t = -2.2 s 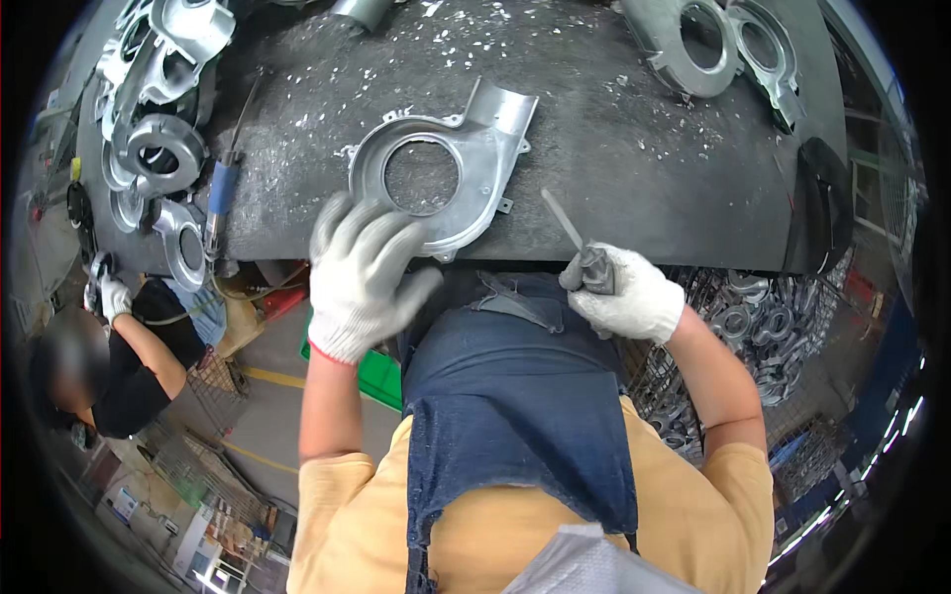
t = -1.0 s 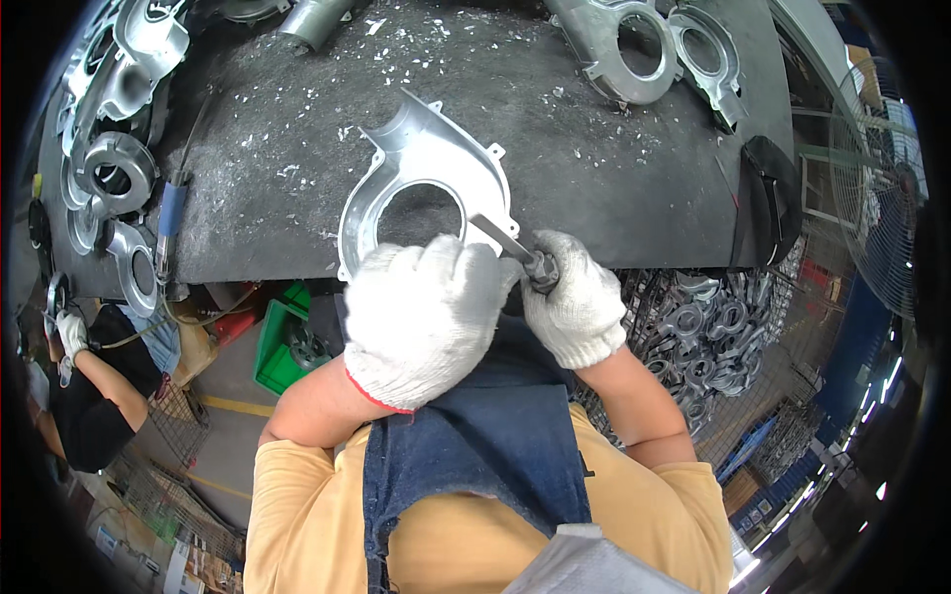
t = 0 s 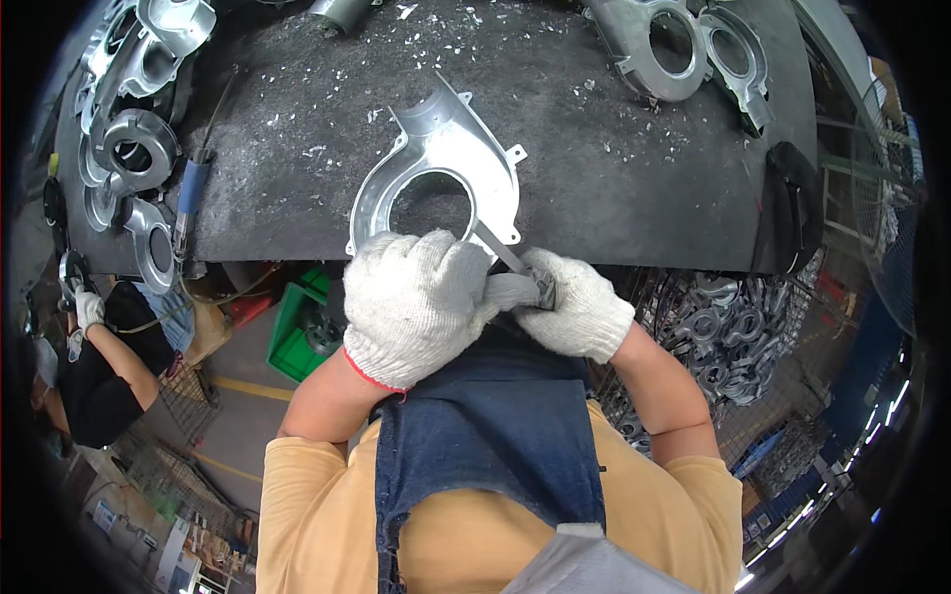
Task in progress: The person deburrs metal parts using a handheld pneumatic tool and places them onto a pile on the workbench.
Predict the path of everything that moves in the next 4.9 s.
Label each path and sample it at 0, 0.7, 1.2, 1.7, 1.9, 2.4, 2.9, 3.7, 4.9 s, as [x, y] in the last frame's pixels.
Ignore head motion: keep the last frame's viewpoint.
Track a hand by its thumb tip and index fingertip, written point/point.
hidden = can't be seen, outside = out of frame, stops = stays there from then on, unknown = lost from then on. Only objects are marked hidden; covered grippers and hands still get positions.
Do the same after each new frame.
cast metal blower housing: [440, 171] [430, 171] [430, 163] [436, 199] [434, 207] [428, 220] [446, 220] [454, 207] [449, 205]
handheld deburring file tool: [529, 276] [532, 260] [529, 265] [556, 286] [527, 303] [513, 309] [545, 316] [532, 286] [502, 300]
left hand: [514, 294]/[475, 275] [491, 270]/[451, 288] [499, 276]/[469, 255] [393, 287]/[390, 267] [428, 331]/[402, 284] [445, 343]/[414, 276] [430, 318]/[437, 276] [454, 327]/[427, 235] [462, 318]/[425, 267]
right hand: [515, 308]/[514, 283] [528, 285]/[528, 264] [528, 301]/[527, 282] [533, 321]/[531, 302] [509, 322]/[511, 289] [529, 335]/[516, 313] [577, 352]/[553, 333] [555, 291]/[555, 269] [503, 343]/[498, 326]

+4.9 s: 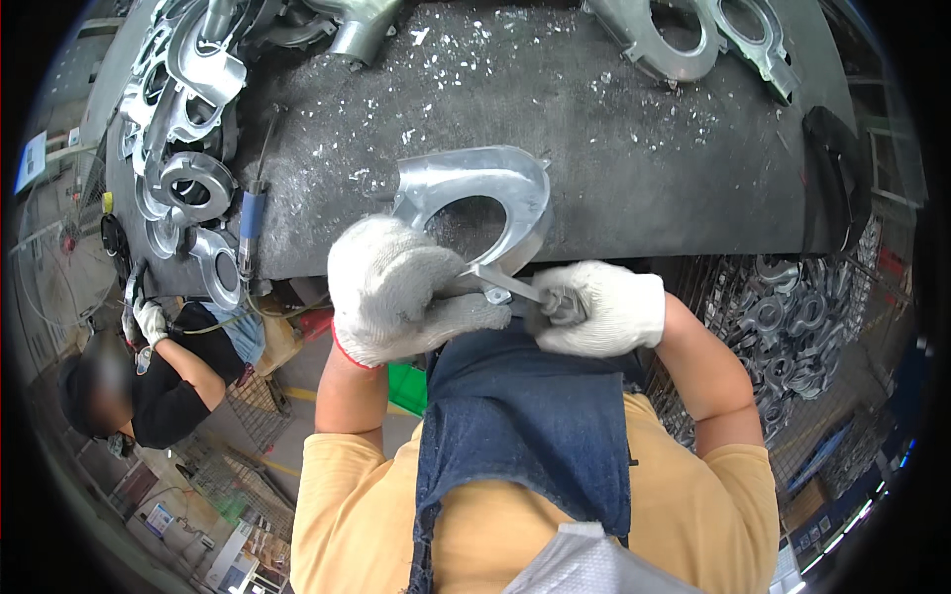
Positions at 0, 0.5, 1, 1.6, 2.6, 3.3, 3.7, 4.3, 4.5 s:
cast metal blower housing: [478, 211] [453, 169] [468, 192] [477, 193] [469, 203] [472, 195] [482, 203] [475, 216] [478, 226]
handheld deburring file tool: [545, 298] [597, 267] [566, 257] [585, 231] [577, 268] [583, 285] [609, 260] [563, 269] [581, 309]
left hand: [500, 316]/[459, 270] [466, 258]/[465, 220] [504, 280]/[503, 257] [533, 256]/[530, 239] [540, 269]/[505, 274] [567, 313]/[524, 243] [434, 288]/[431, 237] [407, 264]/[404, 247] [409, 280]/[410, 253]
right hand: [547, 340]/[542, 324] [576, 314]/[575, 297] [557, 276]/[565, 257] [572, 250]/[585, 226] [568, 317]/[557, 298] [572, 331]/[566, 314] [585, 312]/[585, 295] [557, 282]/[560, 262] [591, 336]/[582, 325]

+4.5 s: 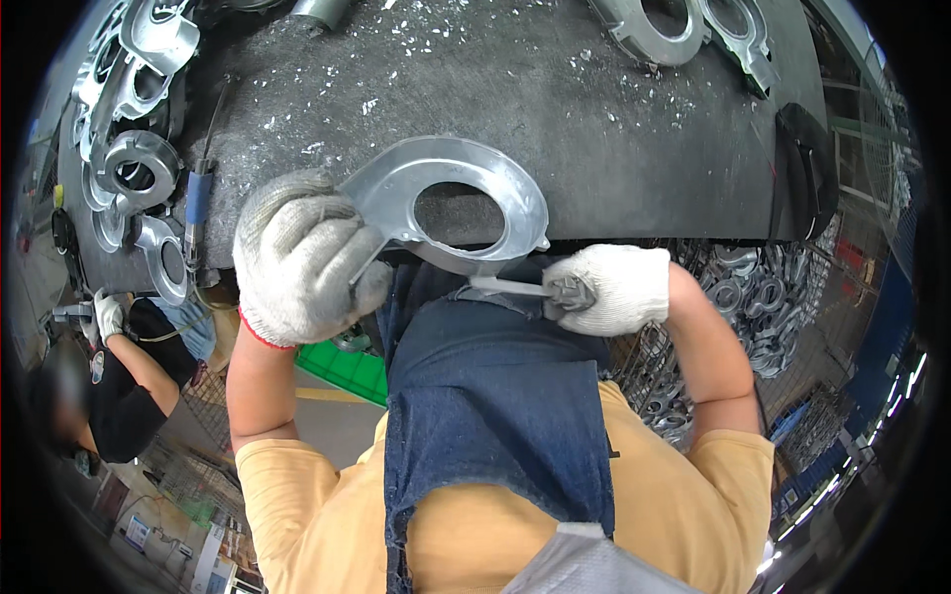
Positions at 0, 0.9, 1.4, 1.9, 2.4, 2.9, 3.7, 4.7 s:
cast metal blower housing: [446, 205] [465, 203] [467, 190] [460, 190] [476, 197] [511, 211] [509, 207] [505, 215]
handheld deburring file tool: [550, 291] [569, 327] [567, 247] [551, 258] [553, 291] [542, 277] [567, 260] [542, 293]
left hand: [370, 266]/[371, 236] [397, 253]/[401, 221] [382, 225]/[385, 199] [371, 223]/[377, 202] [432, 267]/[430, 256] [504, 312]/[515, 286] [515, 295]/[514, 275] [503, 304]/[498, 287]
right hand: [562, 320]/[551, 308] [615, 330]/[598, 320] [574, 257]/[578, 241] [560, 266]/[562, 249] [534, 356]/[530, 326] [517, 332]/[507, 313] [547, 295]/[562, 267] [535, 337]/[537, 306]

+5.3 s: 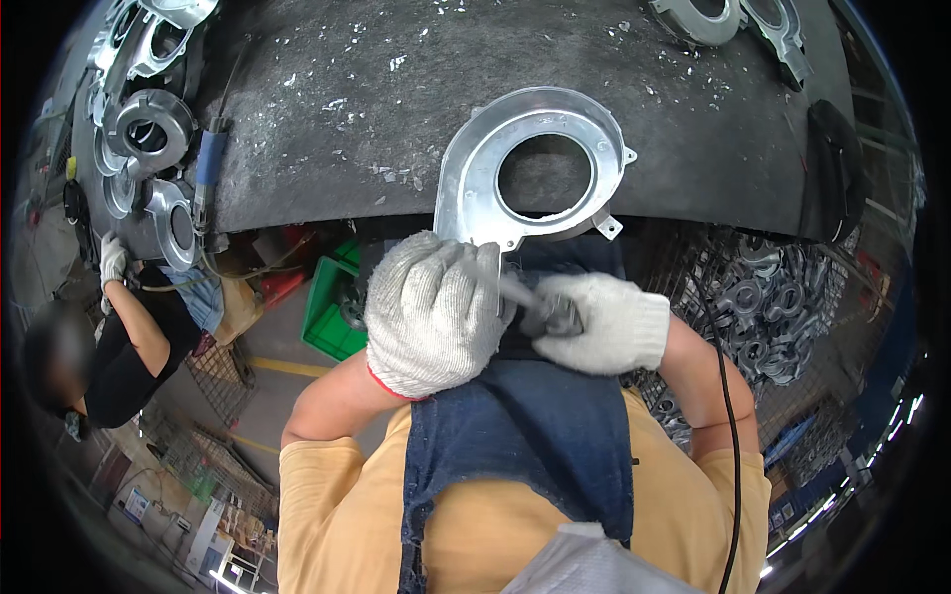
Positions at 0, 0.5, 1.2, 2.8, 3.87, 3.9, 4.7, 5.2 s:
cast metal blower housing: [528, 175] [522, 167] [479, 162] [467, 160] hidden hidden hidden hidden
handheld deburring file tool: [541, 306] [529, 295] [576, 268] [525, 247] [764, 113] [764, 119] [599, 178] [571, 177]
cast metal blower housing: outside outside outside outside outside outside [395, 84] [409, 82]
left hand: [493, 287]/[490, 256] [487, 276]/[485, 250] [414, 249]/[422, 223] [418, 237]/[406, 221] outside outside [490, 261]/[494, 206] [426, 153]/[405, 131]
right hand: [540, 341]/[538, 320] [526, 332]/[529, 309] [556, 340]/[550, 317] [506, 292]/[506, 277] [720, 175]/[767, 133] [720, 180]/[767, 137] [630, 259]/[633, 173] [623, 232]/[590, 180]

